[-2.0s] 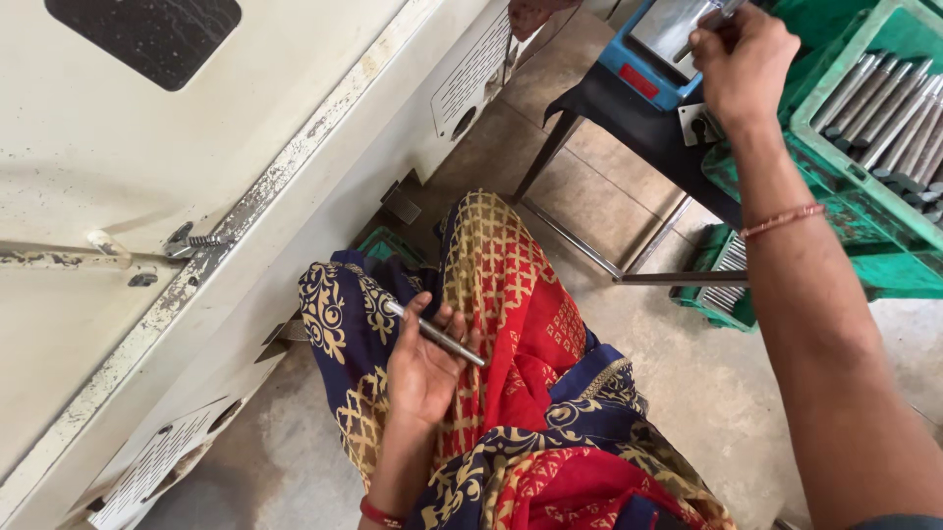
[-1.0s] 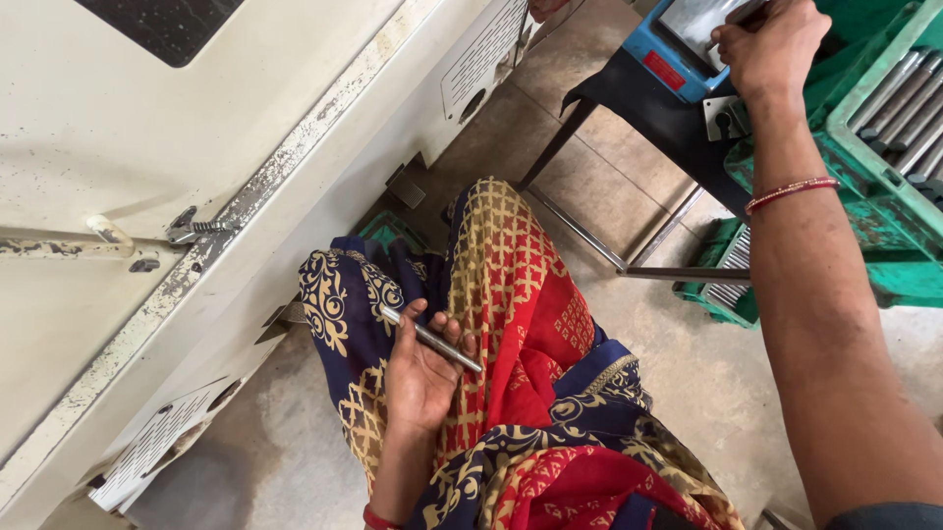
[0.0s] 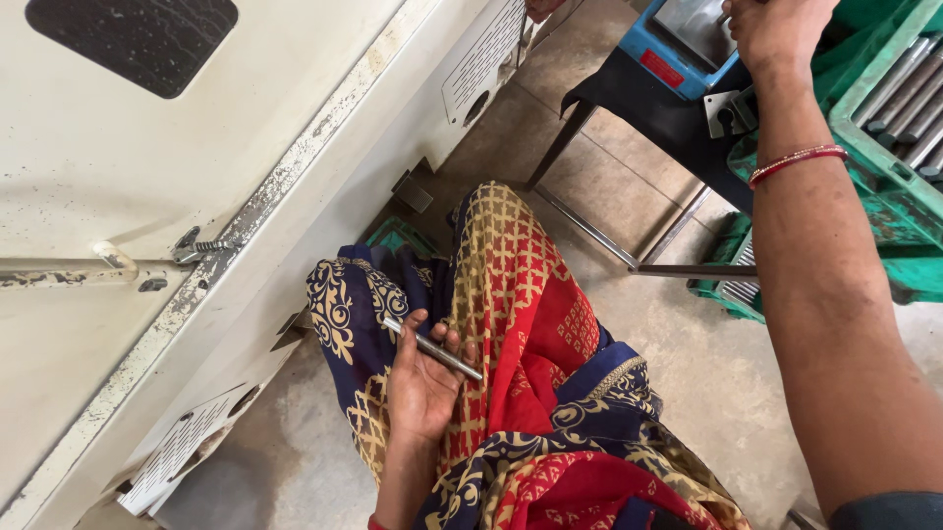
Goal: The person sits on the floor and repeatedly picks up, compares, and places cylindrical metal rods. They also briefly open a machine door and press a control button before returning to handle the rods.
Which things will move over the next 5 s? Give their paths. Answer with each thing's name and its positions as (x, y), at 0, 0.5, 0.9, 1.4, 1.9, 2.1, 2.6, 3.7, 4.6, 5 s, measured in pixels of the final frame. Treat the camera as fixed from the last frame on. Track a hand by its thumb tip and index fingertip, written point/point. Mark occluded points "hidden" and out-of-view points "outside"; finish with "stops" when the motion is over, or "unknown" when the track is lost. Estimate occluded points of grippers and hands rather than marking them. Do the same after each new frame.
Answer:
steel rod: (433, 349) (435, 348) (433, 349) (432, 348) (431, 350) (430, 350) (430, 351) (431, 348) (429, 343) (436, 324)
steel rod: (737, 10) (743, 5) outside (716, 4) (733, 8) (737, 7) outside outside (645, 139) (576, 181)
left hand: (400, 329)/(422, 318) (402, 329)/(423, 316) (400, 331)/(423, 318) (400, 329)/(422, 318) (399, 332)/(420, 318) (398, 331)/(419, 318) (399, 332)/(419, 319) (402, 330)/(422, 317) (402, 324)/(418, 310) (417, 309)/(436, 289)
right hand: outside/(745, 8) (736, 4)/outside (723, 2)/outside (697, 28)/(713, 18) (697, 44)/(720, 31) (703, 43)/(725, 32) (715, 24)/(740, 11) (723, 12)/outside (630, 141)/(622, 148) (565, 192)/(562, 199)

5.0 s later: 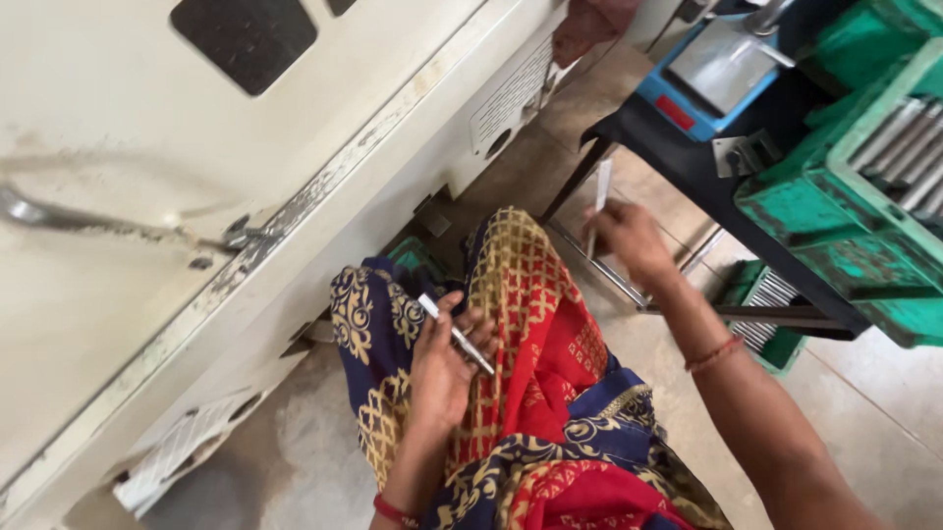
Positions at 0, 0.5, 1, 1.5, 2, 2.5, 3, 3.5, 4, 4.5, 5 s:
steel rod: (457, 334) (472, 315) (728, 156) (709, 178) (522, 301) (475, 347) (475, 355) (468, 353) (519, 342) (474, 358) (469, 360)
steel rod: (598, 208) (481, 311) (733, 153) (717, 173) (526, 299) (502, 324) (502, 326) (510, 342) (526, 336) (503, 322) (497, 327)
slotted metal gauge plate: (731, 156) (731, 156) (731, 156) (728, 166) (499, 348) (460, 361) (474, 363) (461, 361) (451, 353) (456, 363) (457, 369)
left hand: (441, 318)/(459, 300) (473, 322)/(482, 297) (449, 327)/(472, 313) (444, 332)/(465, 319) (481, 322)/(488, 316) (450, 324)/(473, 324) (455, 325)/(484, 329) (447, 330)/(477, 332) (444, 324)/(471, 327) (448, 329)/(473, 333) (444, 333)/(473, 337)
right hand: (587, 217)/(584, 224) (487, 349)/(484, 318) (713, 165)/(741, 151) (698, 189)/(736, 176) (521, 320)/(513, 315) (504, 360)/(489, 344) (500, 364)/(502, 356) (486, 368)/(492, 349) (485, 374)/(492, 348) (493, 352)/(487, 351) (486, 361)/(489, 354)

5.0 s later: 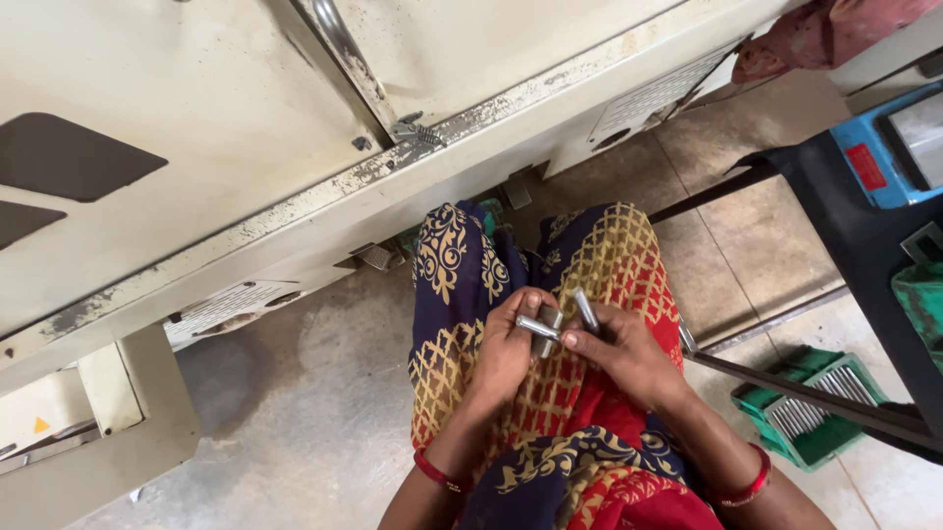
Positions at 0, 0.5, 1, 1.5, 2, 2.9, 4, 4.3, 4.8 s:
steel rod: (545, 331) (570, 311) (547, 329) (546, 338) (549, 349) (531, 336) (571, 379) (568, 303) (555, 323)
steel rod: (586, 312) (582, 310) (577, 312) (572, 318) (568, 344) (564, 319) (588, 374) (587, 307) (571, 325)
slotted metal gauge plate: (550, 334) (529, 323) (544, 332) (552, 342) (544, 337) (537, 343) (537, 332) (508, 346) (544, 381)
left hand: (531, 296)/(557, 312) (516, 296)/(542, 310) (532, 299)/(556, 312) (543, 303)/(563, 323) (546, 295)/(558, 317) (528, 297)/(550, 316) (526, 291)/(542, 312) (506, 295)/(526, 307) (564, 334)/(575, 314)
right hand: (565, 338)/(565, 333) (566, 334)/(575, 313) (567, 341)/(575, 336) (561, 347)/(557, 335) (540, 372)/(548, 358) (552, 351)/(545, 350) (542, 367)/(567, 364) (569, 337)/(571, 327) (568, 347)/(549, 344)

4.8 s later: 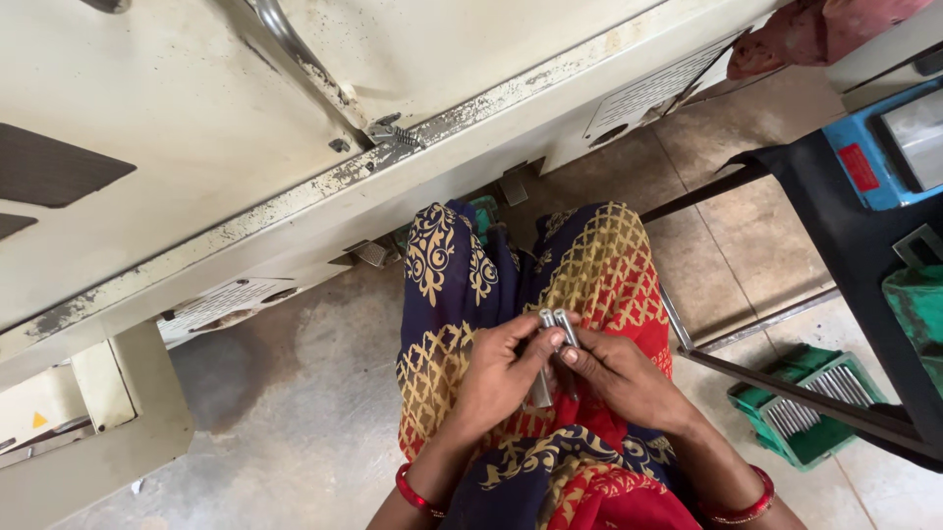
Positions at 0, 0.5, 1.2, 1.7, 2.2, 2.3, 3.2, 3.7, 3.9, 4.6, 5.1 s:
steel rod: (551, 327) (528, 332) (540, 342) (563, 365) (809, 256) (832, 260) hidden hidden hidden hidden hidden
steel rod: (567, 330) (546, 328) (558, 340) (582, 358) (822, 262) (843, 266) hidden hidden hidden hidden hidden
slotted metal gauge plate: (539, 386) (507, 379) (520, 414) (530, 432) (552, 378) (571, 377) (633, 348) (674, 339) (678, 328) (627, 328) (851, 240)
left hand: (560, 338)/(571, 318) (522, 310)/(542, 308) (547, 346)/(557, 325) (572, 365)/(573, 340) (531, 340)/(533, 304) (539, 343)/(542, 309) (537, 314)/(536, 290) (572, 315)/(571, 295) (579, 311)/(575, 287) (582, 339)/(591, 303) (546, 357)/(547, 325)
right hand: (564, 352)/(546, 348) (559, 368)/(536, 374) (564, 377)/(552, 364) (566, 373)/(551, 362) (773, 269)/(768, 262) (800, 267)/(793, 262) outside outside unknown

